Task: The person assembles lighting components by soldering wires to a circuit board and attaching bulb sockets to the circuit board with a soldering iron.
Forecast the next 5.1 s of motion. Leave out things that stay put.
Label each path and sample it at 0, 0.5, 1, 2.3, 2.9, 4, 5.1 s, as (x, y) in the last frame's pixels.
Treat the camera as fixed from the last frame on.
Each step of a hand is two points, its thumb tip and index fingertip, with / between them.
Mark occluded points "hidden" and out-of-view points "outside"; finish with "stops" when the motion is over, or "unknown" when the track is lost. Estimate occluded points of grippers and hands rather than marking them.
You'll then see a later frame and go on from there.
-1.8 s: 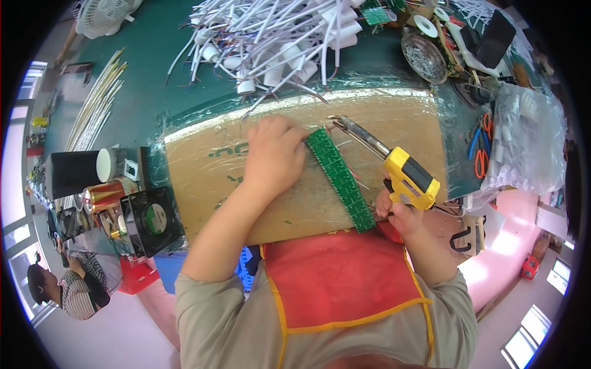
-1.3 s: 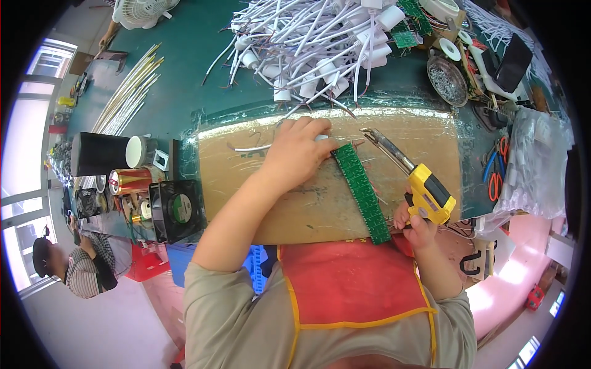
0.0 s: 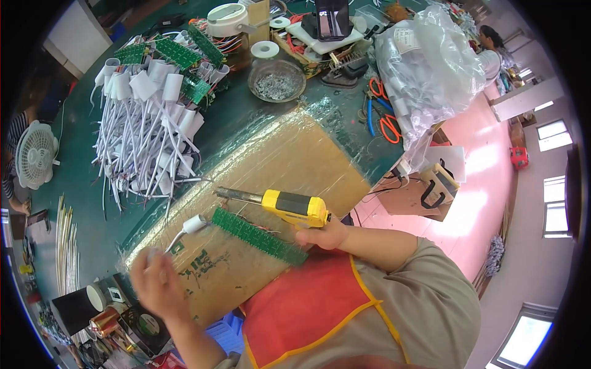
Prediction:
yellow soldering gun: (284, 205) (287, 209) (302, 215) (308, 216) (306, 217) (312, 215) (310, 219)
white bulb socket with cable: (162, 274) (198, 251) (187, 271) (192, 273) hidden (192, 273) (194, 273)
left hand: (163, 260)/(156, 254) (215, 242)/(212, 237) (218, 233)/(215, 229) (221, 233)/(218, 230) unknown
right hand: (295, 237)/(289, 225) (299, 241)/(292, 228) (314, 249)/(300, 226) (313, 249)/(306, 226) (311, 250)/(309, 230) stops

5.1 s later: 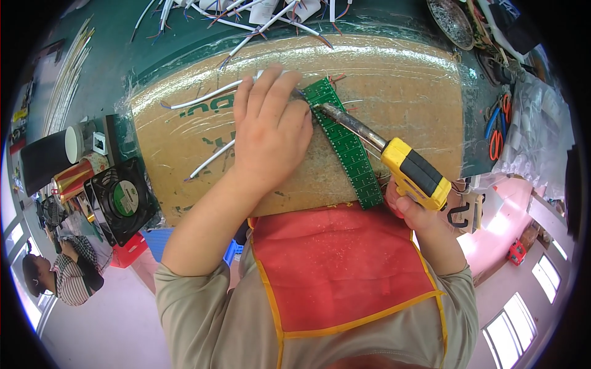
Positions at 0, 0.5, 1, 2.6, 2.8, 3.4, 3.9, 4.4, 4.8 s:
yellow soldering gun: (404, 166) (413, 168) (422, 164) (437, 150) (437, 148) (438, 148) (434, 147) (438, 149) (437, 152)
white bulb socket with cable: (226, 148) (226, 148) (227, 147) (270, 98) stops
white bulb socket with cable: hidden hidden hidden hidden (277, 20) (252, 44) (235, 64) (212, 79) (285, 118)
white bulb socket with cable: hidden hidden hidden hidden hidden (227, 32) (227, 32) (187, 40) (182, 68)
left hand: (304, 115)/(303, 109) (304, 115)/(303, 109) (301, 112)/(303, 109) (286, 93)/(299, 71) (235, 54)/(229, 51) (168, 120)/(161, 117) (239, 73)/(232, 52) (214, 101)/(227, 76) (297, 131)/(303, 122)
right hand: (393, 205)/(391, 174) (397, 204)/(394, 188) (412, 204)/(398, 158) (429, 188)/(411, 146) (428, 185)/(411, 146) (427, 186)/(410, 146) (424, 185)/(407, 146) (428, 188)/(408, 145) (425, 192)/(409, 147)

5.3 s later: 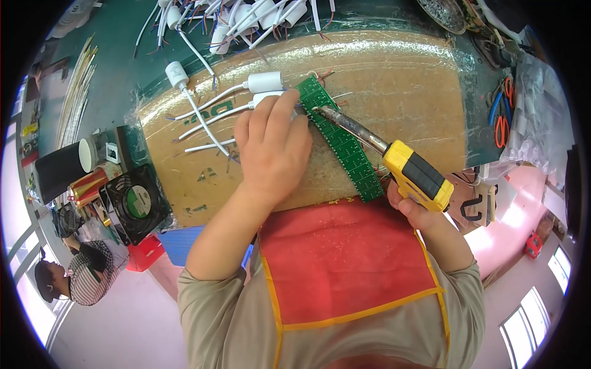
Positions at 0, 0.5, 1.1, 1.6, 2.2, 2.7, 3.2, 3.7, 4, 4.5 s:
yellow soldering gun: (406, 168) (404, 166) (405, 167) (409, 170) (406, 169) (403, 167) (404, 168) (416, 163) (417, 162) (421, 160)
white bulb socket with cable: (226, 142) (227, 144) (229, 144) (231, 146) (231, 144) (232, 149) (231, 149) (231, 149) (232, 149) (278, 124)
left hand: (300, 127)/(300, 118) (300, 127)/(301, 117) (300, 128)/(302, 115) (299, 125)/(305, 118) (299, 124)/(304, 118) (301, 122)/(305, 118) (303, 124)/(304, 116) (303, 123)/(304, 115) (301, 120)/(305, 117) (276, 139)/(272, 120)
right hand: (395, 204)/(392, 179) (394, 203)/(391, 178) (396, 204)/(393, 184) (398, 205)/(395, 193) (396, 205)/(394, 187) (394, 206)/(391, 175) (395, 204)/(392, 181) (405, 202)/(395, 165) (408, 203)/(395, 159) (413, 201)/(398, 157)

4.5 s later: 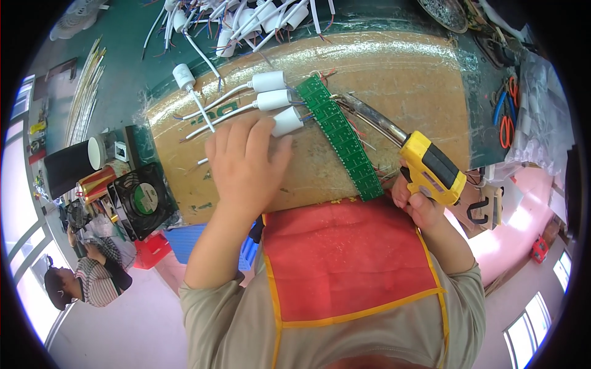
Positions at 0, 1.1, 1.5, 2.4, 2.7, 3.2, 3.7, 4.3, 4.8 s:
yellow soldering gun: (423, 161) (424, 153) (425, 152) (427, 154) (428, 154) (430, 153) (431, 153) (417, 180) (411, 183)
white bulb socket with cable: (281, 125) (281, 125) (281, 125) (277, 120) (293, 107) (302, 88) stops
white bulb socket with cable: (187, 83) (173, 48) (127, 59) (274, 179) (274, 179) (215, 170) (251, 156) (294, 143) (296, 147)
left hand: (279, 140)/(274, 121) (181, 55)/(184, 42) (139, 61)/(134, 63) (239, 140)/(240, 129) (241, 102)/(247, 95) (292, 189)/(304, 173) (296, 161)/(294, 154) (307, 137)/(303, 131) (308, 141)/(307, 135)

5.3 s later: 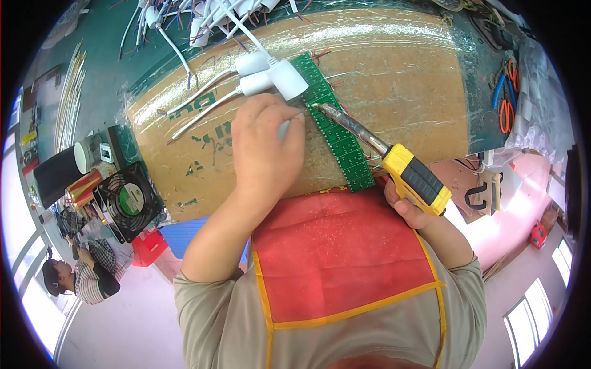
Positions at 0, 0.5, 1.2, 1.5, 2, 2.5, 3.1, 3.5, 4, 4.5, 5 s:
yellow soldering gun: (404, 172) (402, 173) (411, 174) (411, 174) (410, 173) (410, 172) (404, 174) (404, 174) (405, 173) (433, 163) (436, 148)
white bulb socket with cable: (283, 130) (291, 125) (294, 124) (294, 124) (294, 123) (293, 131) (294, 133) (293, 133) (294, 132) stops
right hand: (389, 206)/(388, 178) (388, 204)/(388, 183) (389, 207)/(391, 195) (391, 207)/(391, 189) (391, 205)/(393, 187) (392, 205)/(391, 185) (388, 206)/(389, 188) (388, 204)/(392, 196) (387, 205)/(395, 201) (411, 199)/(404, 185) (421, 191)/(406, 138)

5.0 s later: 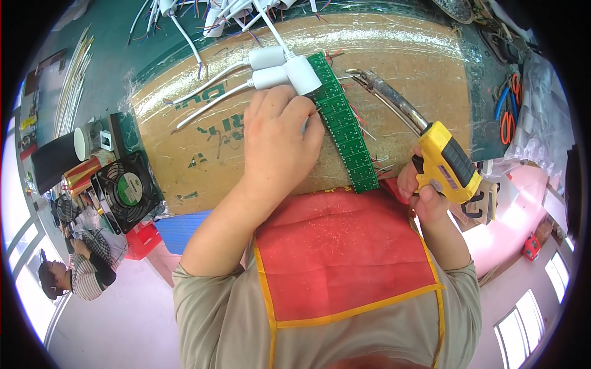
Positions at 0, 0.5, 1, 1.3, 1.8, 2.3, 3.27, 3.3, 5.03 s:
yellow soldering gun: (440, 154) (449, 143) (458, 141) (458, 139) (458, 141) (459, 140) (429, 174) (428, 177) (417, 183)
white bulb socket with cable: (305, 126) (214, 124) (337, 68) stops
white bulb socket with cable: (170, 11) (170, 11) (170, 11) (166, 11) (198, 68) (230, 84) (300, 123) (302, 124) (309, 121)
left hand: (312, 117)/(308, 111) (301, 136)/(312, 115) (277, 58)/(279, 45) (195, 62)/(185, 52) (195, 176)/(191, 153) (239, 85)/(222, 75) (311, 119)/(306, 112) (312, 119)/(308, 112) (318, 115)/(313, 112)
right hand: (424, 195)/(411, 143) (438, 183)/(421, 136) (447, 178)/(424, 134) (447, 177)/(426, 134) (446, 179)/(425, 134) (447, 176)/(427, 133) (413, 206)/(408, 179) (406, 208)/(404, 190) (398, 212)/(396, 188)

